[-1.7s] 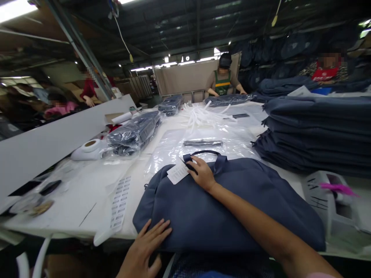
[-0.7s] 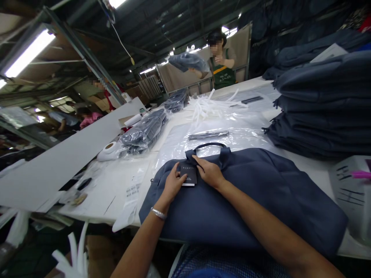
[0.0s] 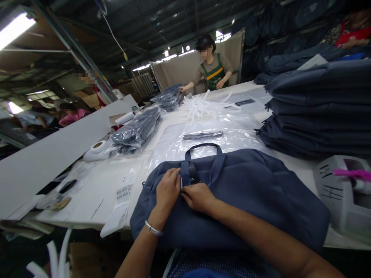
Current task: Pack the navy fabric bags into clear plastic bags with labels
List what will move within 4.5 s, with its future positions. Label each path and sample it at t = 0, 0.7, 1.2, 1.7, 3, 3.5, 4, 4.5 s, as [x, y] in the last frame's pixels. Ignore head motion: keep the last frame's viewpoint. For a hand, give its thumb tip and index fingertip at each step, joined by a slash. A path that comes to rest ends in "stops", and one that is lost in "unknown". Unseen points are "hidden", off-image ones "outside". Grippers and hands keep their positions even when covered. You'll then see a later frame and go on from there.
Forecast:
navy fabric bag with handles: [226, 197] [217, 198] [210, 200] [204, 196] [203, 195] [205, 188] [203, 151] [209, 178]
left hand: [181, 177]/[184, 169] [191, 182]/[196, 175] [201, 198]/[202, 188] [202, 195]/[201, 185] [210, 215]/[222, 215] [201, 204]/[208, 193] unknown
right hand: [183, 194]/[185, 194] [198, 188]/[192, 183] [245, 247]/[234, 251] [225, 219]/[221, 208] [196, 224]/[179, 210] [197, 196]/[194, 193] [204, 143]/[203, 138] [201, 196]/[196, 192]

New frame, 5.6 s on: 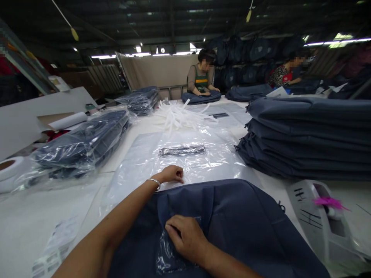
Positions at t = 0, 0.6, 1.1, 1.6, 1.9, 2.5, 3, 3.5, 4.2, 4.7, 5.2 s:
navy fabric bag with handles: [200, 232] [196, 236] [196, 236] [196, 236] [196, 236] [191, 244] [199, 274] [199, 274] [199, 274] outside outside
clear plastic bag: [180, 158] [179, 158] [181, 160] [181, 166] [180, 172] [181, 171] [181, 176] [186, 188] [185, 199] [186, 218] [190, 232]
left hand: [184, 182]/[182, 178] [181, 160]/[182, 162] [156, 168]/[164, 163] [124, 198]/[130, 192] [105, 210]/[108, 200] unknown
right hand: [168, 228]/[166, 232] [189, 180]/[186, 171] [222, 159]/[214, 157] [256, 181]/[248, 177] [271, 185]/[263, 180] [263, 184]/[256, 183] [285, 203]/[275, 189] [288, 211]/[279, 196] [298, 229]/[282, 214] outside outside

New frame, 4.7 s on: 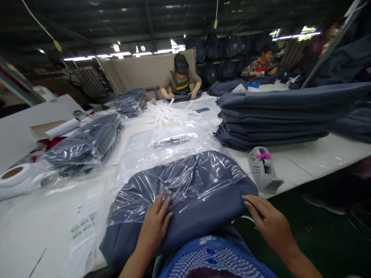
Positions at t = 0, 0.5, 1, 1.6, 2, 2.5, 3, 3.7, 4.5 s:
navy fabric bag with handles: [181, 201] [184, 206] [183, 209] [176, 169] [175, 162] [170, 158] [167, 155] [168, 167] [166, 167]
clear plastic bag: [174, 171] [177, 178] [177, 178] [176, 155] [174, 148] [171, 145] [172, 140] [169, 149] [170, 151]
left hand: [170, 212]/[171, 197] [196, 211]/[194, 198] [190, 224]/[199, 198] [168, 167]/[170, 156] [168, 160]/[168, 154] [167, 157]/[164, 153] [158, 155]/[156, 150] [163, 163]/[164, 150] [163, 164]/[164, 151]
right hand: [245, 205]/[240, 199] [216, 219]/[204, 218] [202, 224]/[195, 212] [204, 180]/[204, 177] [198, 156]/[196, 155] [196, 151]/[195, 151] [196, 154]/[196, 155] [209, 157]/[206, 157] [224, 144]/[221, 141]

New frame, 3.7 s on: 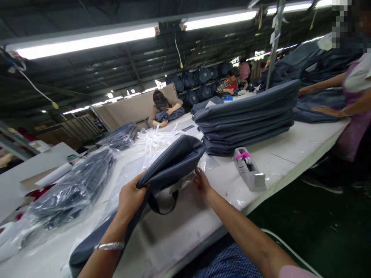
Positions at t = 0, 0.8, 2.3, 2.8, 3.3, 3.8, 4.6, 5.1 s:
navy fabric bag with handles: [148, 185] [148, 186] [170, 195] [172, 199] [166, 202] [157, 204] [160, 207] [162, 209]
clear plastic bag: [155, 170] [153, 171] [175, 199] [180, 198] [173, 199] [161, 203] [171, 199] [167, 208]
left hand: [147, 184]/[148, 171] [148, 185]/[149, 173] [175, 218]/[172, 196] [98, 241]/[97, 232] [96, 241]/[104, 236] [70, 277]/[75, 267] outside/[75, 263] outside/[99, 272]
right hand: [196, 169]/[194, 169] [201, 152]/[200, 151] [174, 253]/[184, 269] [146, 248]/[142, 274] [138, 247]/[136, 258] [139, 250]/[138, 244] unknown

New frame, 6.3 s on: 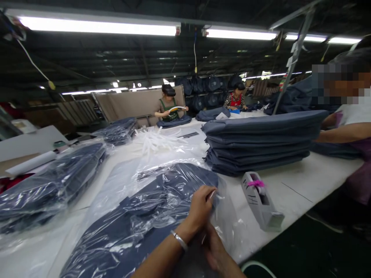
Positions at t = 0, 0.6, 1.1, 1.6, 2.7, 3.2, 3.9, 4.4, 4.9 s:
navy fabric bag with handles: [148, 222] hidden hidden hidden [177, 205] [164, 209] [170, 207] stops
clear plastic bag: [155, 220] [171, 218] hidden hidden [169, 234] [160, 236] [163, 233] [175, 234] [162, 244]
left hand: [215, 194]/[220, 192] [216, 241]/[229, 228] [127, 198]/[119, 202] [77, 233]/[82, 234] unknown

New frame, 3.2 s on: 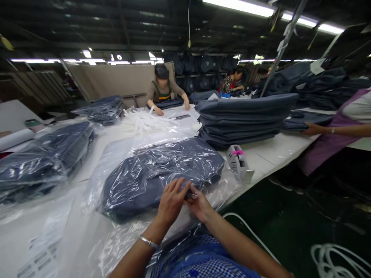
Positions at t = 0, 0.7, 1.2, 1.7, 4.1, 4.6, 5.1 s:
clear plastic bag: [161, 192] [164, 189] [173, 189] [164, 195] stops
left hand: [183, 192]/[191, 181] [167, 219]/[166, 202] [120, 232]/[113, 214] outside unknown
right hand: [190, 185]/[188, 188] [218, 191]/[219, 184] [244, 177]/[238, 171] [185, 265]/[170, 265] unknown

